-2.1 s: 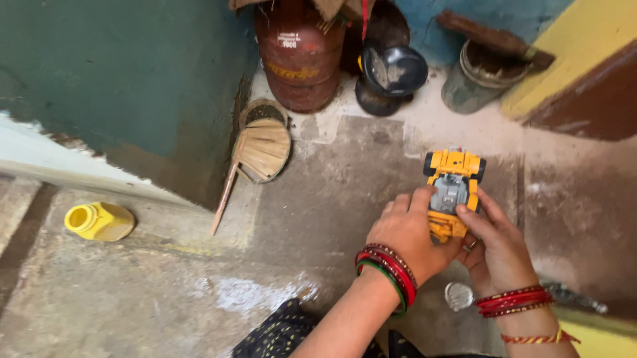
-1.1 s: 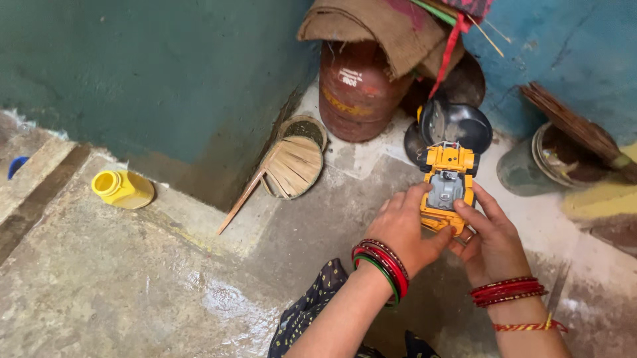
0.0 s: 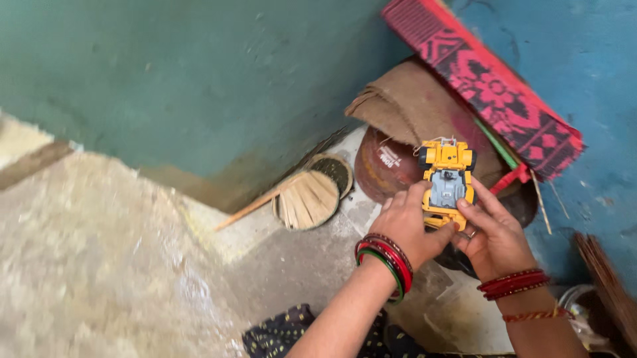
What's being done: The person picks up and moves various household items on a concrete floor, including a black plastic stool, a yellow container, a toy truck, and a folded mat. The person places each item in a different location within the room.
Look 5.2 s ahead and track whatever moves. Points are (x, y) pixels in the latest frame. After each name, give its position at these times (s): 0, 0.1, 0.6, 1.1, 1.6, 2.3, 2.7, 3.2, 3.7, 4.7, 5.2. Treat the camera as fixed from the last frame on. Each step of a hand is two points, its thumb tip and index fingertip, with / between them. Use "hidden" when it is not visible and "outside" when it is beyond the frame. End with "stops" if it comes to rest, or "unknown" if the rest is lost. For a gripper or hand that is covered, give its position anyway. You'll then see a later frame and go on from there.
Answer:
yellow toy truck: (447, 183) (442, 181) (379, 212) (302, 231) (272, 223) (279, 216) (288, 203) (292, 206) (282, 207) (220, 234) (220, 234)
left hand: (453, 228)/(426, 183) (449, 222)/(419, 180) (407, 235)/(377, 206) (347, 246)/(325, 221) (319, 237)/(305, 222) (313, 234)/(303, 225) (319, 224)/(307, 215) (317, 222)/(310, 215) (318, 222)/(308, 215) (288, 218)/(278, 211) (245, 244)/(232, 230)
right hand: (466, 203)/(463, 176) (462, 198)/(458, 173) (417, 210)/(421, 192) (359, 222)/(358, 210) (327, 220)/(325, 213) (323, 215)/(323, 209) (331, 202)/(332, 197) (340, 203)/(342, 199) (332, 206)/(335, 200) (299, 215)/(312, 205) (267, 238)/(276, 220)

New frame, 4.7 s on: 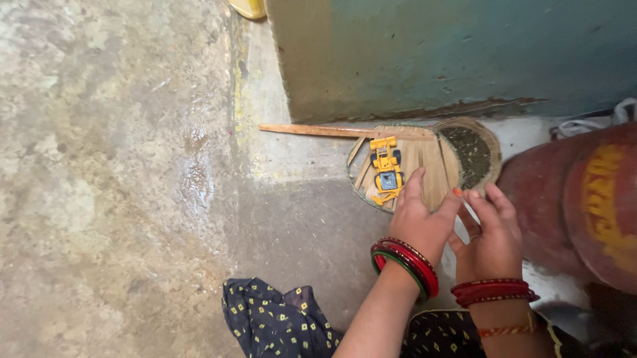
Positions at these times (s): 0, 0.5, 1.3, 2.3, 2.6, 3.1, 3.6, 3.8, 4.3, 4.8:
left hand: (456, 194)/(417, 169) (541, 269)/(424, 186) unknown
right hand: (476, 197)/(487, 184) (563, 264)/(546, 208) unknown

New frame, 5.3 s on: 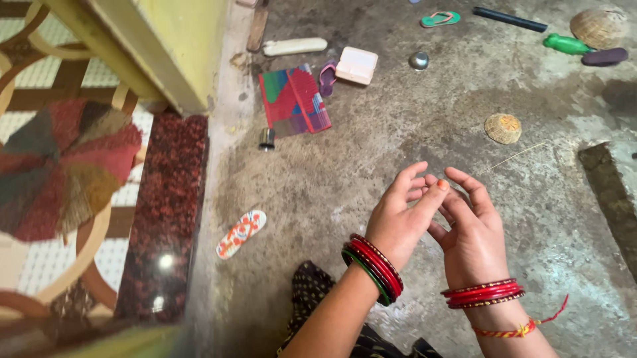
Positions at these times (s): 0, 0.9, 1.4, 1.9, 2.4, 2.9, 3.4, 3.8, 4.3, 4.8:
left hand: (444, 186)/(423, 163) (416, 56)/(411, 55) (435, 31)/(426, 35) (428, 4)/(424, 10) outside/(417, 2) outside/(402, 2) outside/(366, 7) (344, 9)/(330, 22) (307, 40)/(294, 48) (295, 77)/(286, 88)
right hand: (450, 193)/(451, 172) (426, 68)/(434, 63) (439, 43)/(448, 39) (430, 15)/(441, 14) (426, 2)/(434, 3) outside outside (350, 16)/(350, 12) (320, 44)/(329, 37) (317, 82)/(328, 74)

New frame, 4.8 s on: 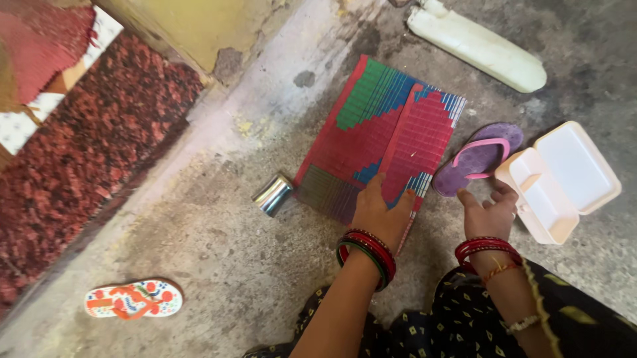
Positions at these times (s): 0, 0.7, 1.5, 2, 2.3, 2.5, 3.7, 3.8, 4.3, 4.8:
red, blue and white woven mat: (378, 149) (357, 151) (368, 143) (403, 123) (461, 96) (545, 99) hidden hidden hidden hidden
left hand: (411, 192)/(378, 176) (375, 175)/(351, 162) (366, 177)/(345, 167) (404, 162)/(376, 143) (450, 158)/(419, 134) (524, 194)/(463, 144) unknown
right hand: (459, 191)/(499, 185) (393, 167)/(412, 153) (398, 169)/(424, 156) (416, 139)/(425, 133) (452, 120)/(465, 114) (517, 119)/(523, 105) unknown

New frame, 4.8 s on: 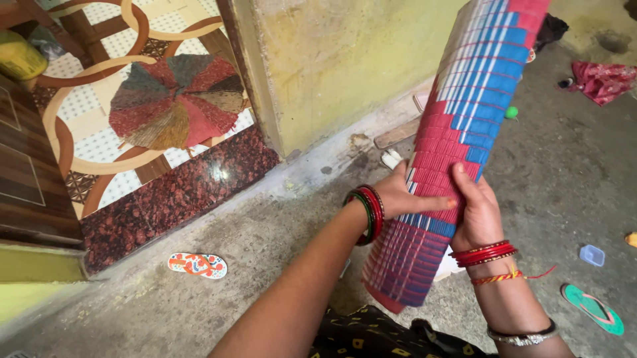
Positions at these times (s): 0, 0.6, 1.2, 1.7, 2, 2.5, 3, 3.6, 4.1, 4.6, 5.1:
red, blue and white woven mat: (453, 149) (395, 146) (286, 156) (175, 186) (82, 218) outside outside outside hidden hidden hidden
left hand: (451, 203)/(422, 164) (393, 185)/(390, 169) (309, 185)/(290, 170) (174, 204)/(186, 200) (84, 238)/(102, 233) outside outside outside unknown
right hand: (461, 165)/(448, 151) (413, 168)/(408, 170) (296, 168)/(287, 162) (192, 201)/(186, 187) (107, 229)/(109, 218) outside outside outside unknown

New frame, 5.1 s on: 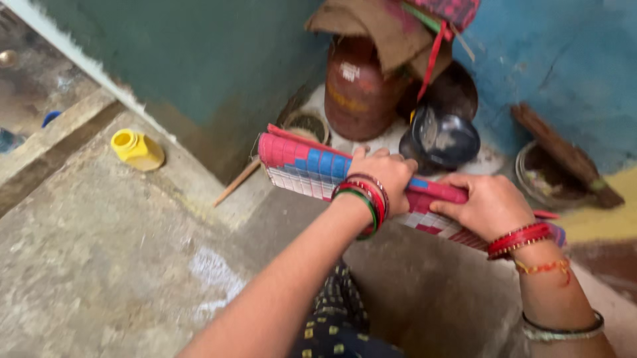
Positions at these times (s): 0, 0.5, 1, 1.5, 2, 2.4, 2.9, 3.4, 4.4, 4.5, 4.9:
red, blue and white woven mat: (403, 194) (398, 74) (411, 29) (452, 3) outside outside outside outside outside stops
left hand: (401, 198)/(408, 176) (412, 88)/(416, 69) (417, 40)/(418, 21) (461, 48)/(450, 8) (492, 44)/(481, 12) (489, 43)/(492, 16) (487, 38)/(486, 18) (490, 26)/(489, 10) (423, 44)/(394, 36) (414, 47)/(383, 42) (366, 69)/(331, 76)
right hand: (433, 207)/(437, 185) (438, 100)/(435, 77) (450, 47)/(448, 34) (476, 18)/(465, 13) (495, 1)/outside (486, 1)/outside (482, 3)/outside outside (408, 17)/outside (398, 26)/(390, 4) (356, 68)/(339, 52)

